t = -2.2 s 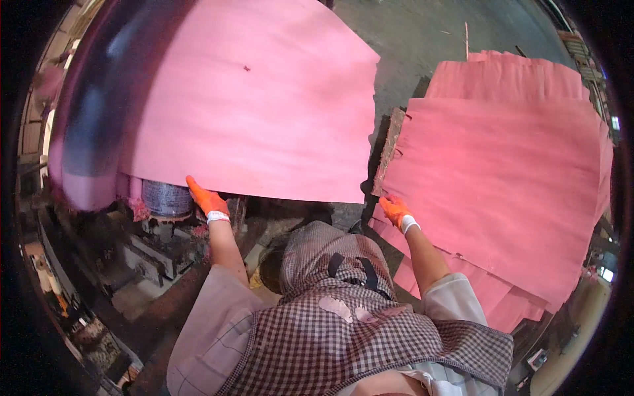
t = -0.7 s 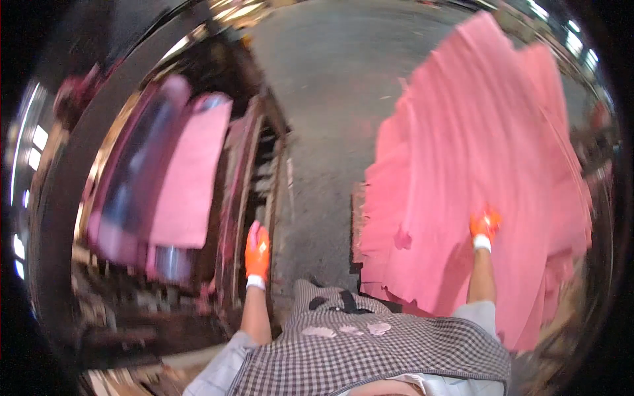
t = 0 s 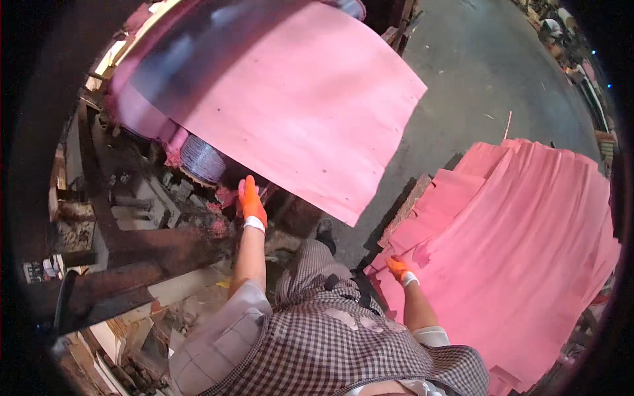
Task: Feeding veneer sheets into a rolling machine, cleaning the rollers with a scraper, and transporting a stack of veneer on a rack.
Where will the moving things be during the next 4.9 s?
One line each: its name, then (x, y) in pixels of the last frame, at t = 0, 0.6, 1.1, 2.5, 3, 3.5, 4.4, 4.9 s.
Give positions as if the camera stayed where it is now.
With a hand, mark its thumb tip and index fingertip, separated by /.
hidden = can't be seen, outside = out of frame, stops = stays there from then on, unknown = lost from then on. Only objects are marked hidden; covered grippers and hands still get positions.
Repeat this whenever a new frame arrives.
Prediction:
pink veneer sheet: (302, 104) (366, 120) (495, 144) (511, 279) stops
pink veneer sheet: hidden hidden hidden (322, 116) (341, 93) (539, 246) (527, 273) (527, 273)
pink veneer sheet: hidden hidden hidden hidden hidden (366, 150) (366, 150) (356, 123)
left hand: (253, 178)/(247, 179) (266, 175)/(279, 174) (472, 245)/(477, 236) (247, 159)/(247, 160) (376, 203)/(374, 198) (495, 311)/(516, 296) (267, 199)/(253, 197) (249, 171)/(264, 167)
right hand: (392, 260)/(395, 260) (366, 232)/(379, 222) (418, 229)/(417, 224) (379, 218)/(385, 219) (369, 237)/(393, 222) (549, 322)/(554, 327) (400, 261)/(405, 260) (363, 237)/(371, 232)

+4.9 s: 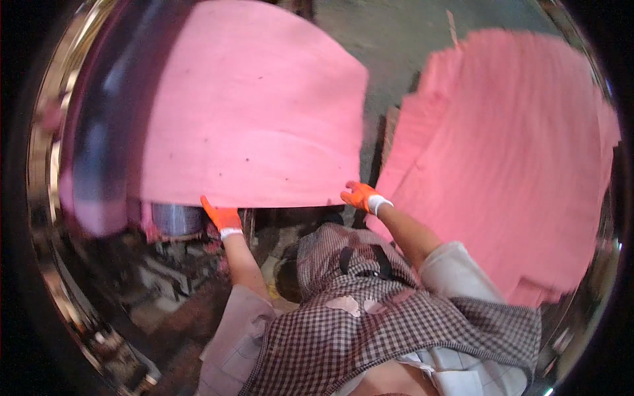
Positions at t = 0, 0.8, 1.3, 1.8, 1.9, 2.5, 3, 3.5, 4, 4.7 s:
pink veneer sheet: (258, 114) (506, 177) (489, 175) (488, 154) stops
pink veneer sheet: hidden hidden (276, 101) (276, 101) (276, 101) (248, 106) (441, 116) (492, 192) (487, 170) (487, 170)
pink veneer sheet: hidden hidden hidden hidden hidden hidden hidden (274, 134) (274, 134) (255, 105)
left hand: (205, 197)/(217, 183) (474, 223)/(490, 211) (294, 155)/(279, 136) (201, 199)/(193, 203) (189, 206)/(189, 212) (208, 181)/(211, 175) (498, 175)/(513, 151) (368, 108)/(352, 82) (207, 197)/(185, 192) (178, 194)/(187, 184)
right hand: (342, 196)/(349, 185) (406, 184)/(400, 178) (452, 211)/(458, 204) (434, 173)/(444, 167) (394, 178)/(401, 169) (305, 195)/(313, 169) (485, 152)/(485, 151) (511, 206)/(524, 202) (505, 198)/(517, 195) (367, 190)/(376, 178)

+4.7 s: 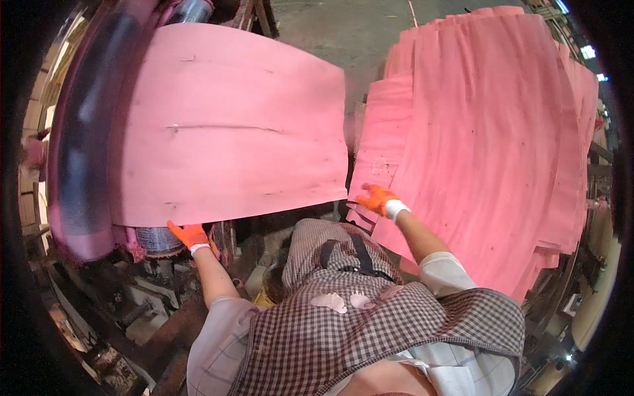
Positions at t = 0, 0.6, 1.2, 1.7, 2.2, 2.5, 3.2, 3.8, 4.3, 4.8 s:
pink veneer sheet: (236, 127) (454, 84) (473, 151) (455, 144) (464, 161) (464, 161) (464, 161) (464, 161) hidden hidden
pink veneer sheet: hidden hidden (204, 124) (204, 124) (231, 110) (262, 132) (494, 176) (534, 169) stops
left hand: (171, 222)/(179, 210) (472, 156)/(468, 151) (312, 163)/(294, 143) (194, 222)/(196, 224) (184, 219)/(194, 206) (242, 190)/(239, 186) (500, 246)/(508, 231) (389, 261)/(384, 252) (436, 300)/(435, 287) (464, 329)/(473, 321)
right hand: (360, 199)/(368, 185) (389, 165)/(380, 161) (427, 214)/(420, 216) (384, 211)/(386, 201) (375, 203)/(378, 201) (402, 240)/(399, 241) (382, 302)/(383, 299) (393, 304)/(394, 300) (368, 331)/(367, 329) (403, 335)/(397, 329)

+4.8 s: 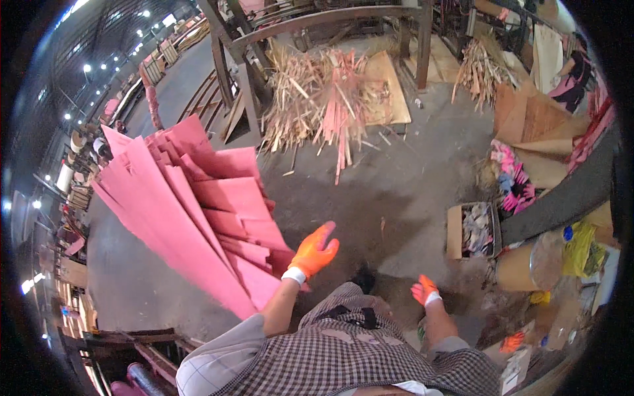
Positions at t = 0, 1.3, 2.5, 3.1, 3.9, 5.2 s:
stack of pink veneer sheets: (193, 208) (193, 208) (193, 208) (193, 208) (164, 155) (192, 170)
wheeled rack with two handles: hidden (228, 112) (165, 157) (170, 155) (191, 119) (220, 151)
left hand: (335, 244)/(331, 226) (172, 64)/(155, 73) (150, 99)/(150, 106) (152, 93)/(153, 101) (170, 74)/(164, 85) (199, 96)/(205, 109)
right hand: (422, 274)/(419, 278) (377, 98)/(378, 107) (125, 118)/(123, 121) (122, 135)/(123, 139) (168, 72)/(167, 75) (213, 64)/(213, 67)

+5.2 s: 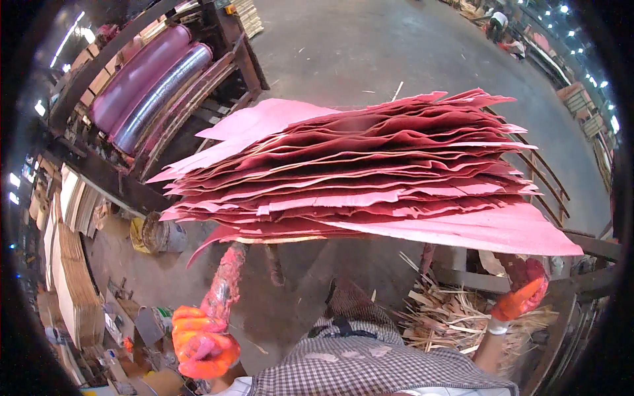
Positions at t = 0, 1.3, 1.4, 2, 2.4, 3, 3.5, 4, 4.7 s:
stack of pink veneer sheets: (362, 168) (369, 145) (370, 142) (395, 143) (361, 136) (382, 102) (411, 116) (417, 122) (451, 122)
wheeled rack with two handles: (347, 246) (339, 206) (338, 204) (374, 199) (340, 188) (344, 126) (365, 124) (371, 131) (411, 117)
left hand: (193, 366)/(217, 346) (172, 179)/(202, 185) (174, 185)/(200, 183) (161, 190)/(183, 164) (177, 188)/(211, 175) (237, 56)/(254, 60) (249, 46)/(264, 45) (270, 46)/(282, 52) (337, 14)/(353, 21)
right hand: (537, 281)/(535, 270) (489, 298)/(501, 295) (497, 293)/(508, 285) (487, 268)/(486, 269) (471, 299)/(482, 297) (429, 231)/(438, 234) (391, 184)/(390, 184) (366, 194)/(368, 194) (414, 168)/(423, 174)

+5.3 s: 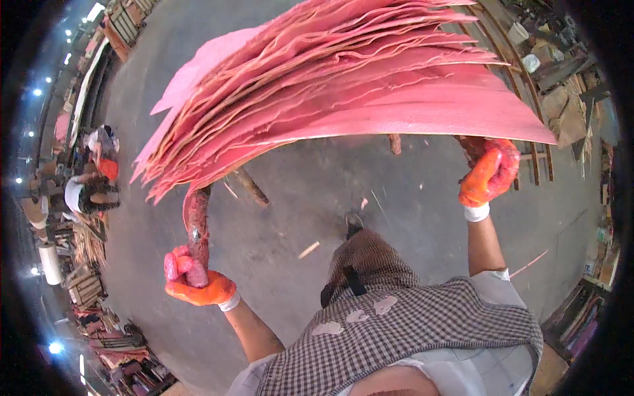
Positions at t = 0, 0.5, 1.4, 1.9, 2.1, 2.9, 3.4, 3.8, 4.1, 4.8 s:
stack of pink veneer sheets: (327, 79) (285, 126) (281, 148) (231, 138) (243, 118) (255, 10) (317, 2) (285, 15) (279, 17) (271, 32)
wheeled rack with two handles: (307, 144) (289, 185) (289, 199) (257, 188) (261, 160) (264, 24) (315, 16) (289, 31) (284, 32) (274, 46)
left hand: (173, 284)/(180, 264) (165, 276)/(173, 250) (171, 262)/(180, 242) (170, 231)/(180, 213) (172, 200)/(181, 183) (239, 37)/(245, 32) (230, 37)/(238, 35) (219, 48)/(228, 47) (233, 43)/(240, 42) (236, 59)/(241, 54)
right hand: (495, 154)/(491, 138) (486, 175)/(487, 166) (479, 199)/(483, 190) (471, 214)/(474, 204) (461, 193)/(463, 189) unknown

